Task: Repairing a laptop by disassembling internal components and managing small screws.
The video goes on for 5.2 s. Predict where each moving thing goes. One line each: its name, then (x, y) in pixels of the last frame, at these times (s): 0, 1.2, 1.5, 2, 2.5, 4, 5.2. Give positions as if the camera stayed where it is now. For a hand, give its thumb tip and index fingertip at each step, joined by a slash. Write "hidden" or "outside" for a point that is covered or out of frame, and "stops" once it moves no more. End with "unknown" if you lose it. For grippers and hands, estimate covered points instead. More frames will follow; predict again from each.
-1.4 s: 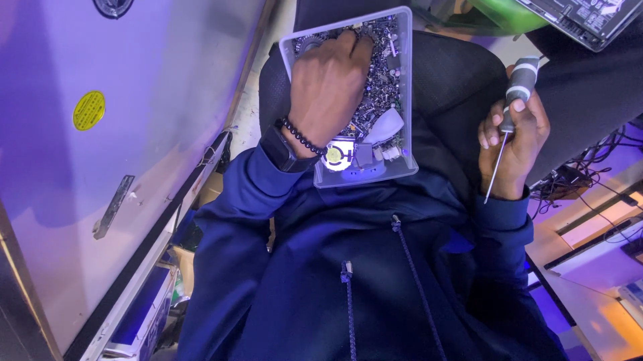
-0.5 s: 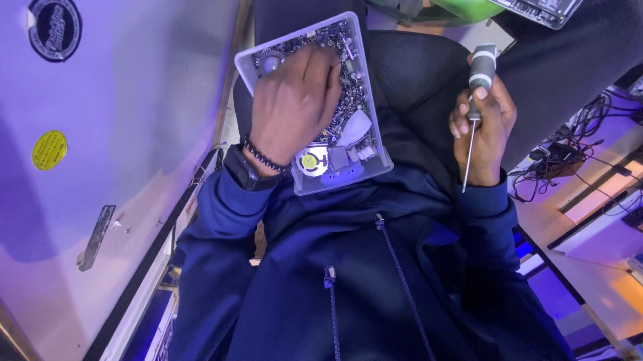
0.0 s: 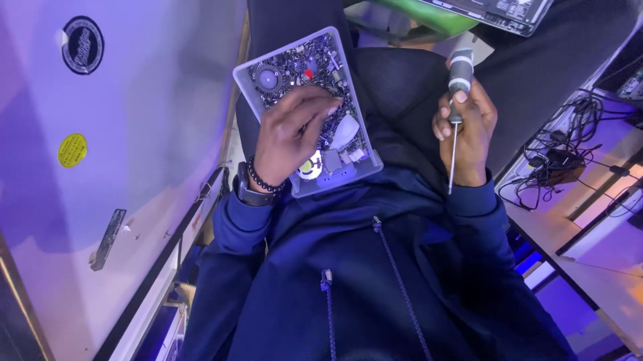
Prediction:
grey and white screwdriver: (457, 110) (516, 217) (514, 226) (508, 202) (489, 158) (485, 154) (484, 156)
tiny screw: hidden (388, 151) (387, 158) (385, 172) hidden hidden hidden
left hand: (330, 108)/(339, 103) (375, 160)/(372, 144) (374, 163)/(372, 146) (379, 176)/(374, 172) (299, 112)/(311, 84) (280, 79)/(285, 83) (294, 91)/(302, 90)
right hand: (457, 93)/(450, 77) (524, 237)/(580, 229) (519, 247)/(580, 240) (516, 223)/(568, 191) (509, 169)/(547, 124) (509, 162)/(531, 123) (506, 166)/(529, 125)

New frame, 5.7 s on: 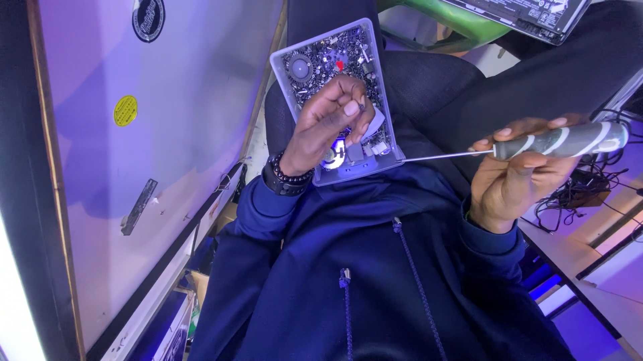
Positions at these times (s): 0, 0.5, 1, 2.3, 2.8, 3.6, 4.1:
grey and white screwdriver: (512, 148) (478, 141) (502, 125) (503, 112) (502, 113) (476, 88) (490, 86)
left hand: (355, 105)/(361, 106) (364, 98)/(364, 118) (367, 89)/(368, 79) (365, 82)/(369, 74) (375, 86)/(377, 78) (367, 70)/(370, 69) (387, 90)/(395, 77)
right hand: (536, 156)/(559, 119) (493, 148)/(517, 117) (483, 130)/(518, 108) (497, 115)/(535, 97) (506, 118)/(539, 99) (484, 87)/(492, 89) (506, 83)/(507, 86)

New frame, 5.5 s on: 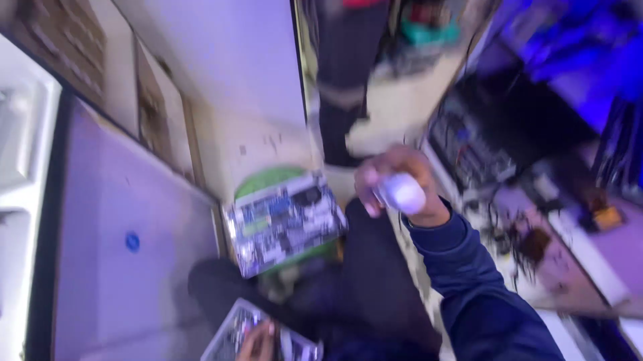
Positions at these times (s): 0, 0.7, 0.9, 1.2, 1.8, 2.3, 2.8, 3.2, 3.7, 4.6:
grey and white screwdriver: (394, 193) (331, 270) (333, 268) (332, 267) (335, 273) (326, 271) (324, 279) (322, 281) (321, 282) (338, 278)
left hand: (278, 346)/(274, 341) (282, 336)/(279, 330) (281, 333)/(278, 327) (282, 330)/(278, 323) (284, 328)/(278, 318) (282, 330)/(283, 322) (285, 326)/(285, 319) (280, 328)/(280, 321) (281, 327)/(282, 319) (300, 321)/(286, 303)
right hand: (423, 187)/(386, 174) (324, 262)/(318, 265) (325, 263)/(320, 264) (326, 261)/(320, 263) (331, 258)/(323, 269) (329, 267)/(323, 265) (336, 273)/(327, 267) (335, 277)/(326, 268) (334, 276)/(323, 272) (346, 268)/(344, 267)

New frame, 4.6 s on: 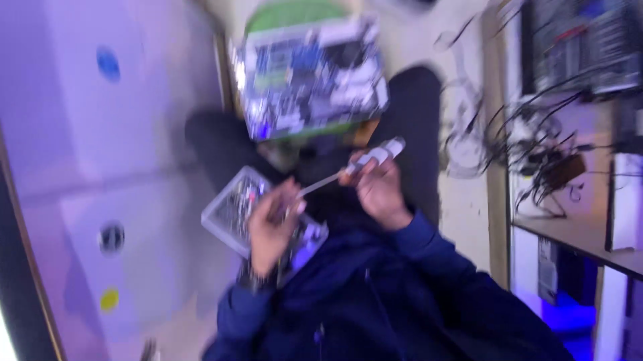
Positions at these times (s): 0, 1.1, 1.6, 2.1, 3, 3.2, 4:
grey and white screwdriver: (354, 168) (397, 12) (360, 13) (413, 44) (406, 62) (404, 62) (394, 73)
tiny screw: hidden (333, 57) (318, 47) hidden hidden hidden hidden
left hand: (303, 206)/(290, 185) (297, 91)/(301, 60) (304, 88)/(304, 75) (313, 99)/(314, 83) (347, 133)/(356, 117) (345, 133)/(355, 116) (382, 86)/(391, 62)
right hand: (366, 161)/(363, 158) (412, 7)/outside outside (419, 38)/(455, 13) (407, 65)/(443, 37) (406, 66)/(440, 37) (380, 65)/(394, 66)

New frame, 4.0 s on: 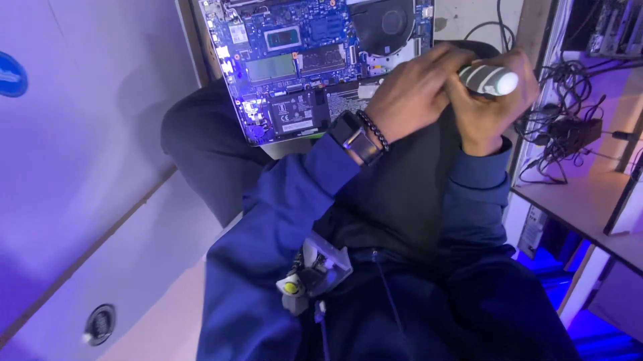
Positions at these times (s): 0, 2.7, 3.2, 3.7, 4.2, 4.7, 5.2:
grey and white screwdriver: (480, 79) hidden (469, 65) (517, 65) (570, 65) (501, 96) (498, 100)
left hand: (450, 85)/(474, 55) (478, 66)/(482, 29) (435, 58)/(454, 45) (453, 58)/(476, 47) (404, 109)/(409, 61) (396, 104)/(405, 61) (392, 107)/(412, 62)

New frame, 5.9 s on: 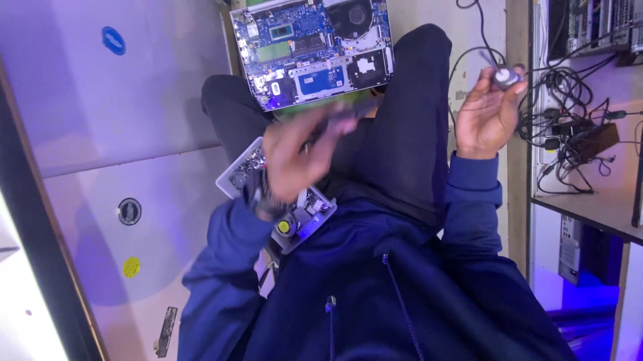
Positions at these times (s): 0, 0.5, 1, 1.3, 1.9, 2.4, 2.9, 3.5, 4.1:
grey and white screwdriver: (501, 74) (448, 205) (362, 235) (365, 229) (377, 238) (345, 235) (343, 234) (372, 238) (358, 243)
flat black laptop battery: (337, 118) (291, 349) (254, 323) (270, 291) (284, 317) outside outside outside (195, 339)
left hand: (347, 123)/(340, 107) (334, 260)/(322, 261) (340, 246)/(341, 228) (344, 244)/(348, 223) (349, 276)/(359, 256) (298, 298)/(306, 294) (291, 284)/(301, 277) (245, 260)/(259, 250) (247, 261)/(256, 251)
right hand: (516, 90)/(518, 70) (435, 191)/(446, 147) (348, 231)/(331, 206) (363, 236)/(348, 210) (366, 243)/(352, 215) (328, 233)/(310, 203) (312, 221)/(298, 202) (401, 241)/(408, 213) (368, 251)/(386, 236)

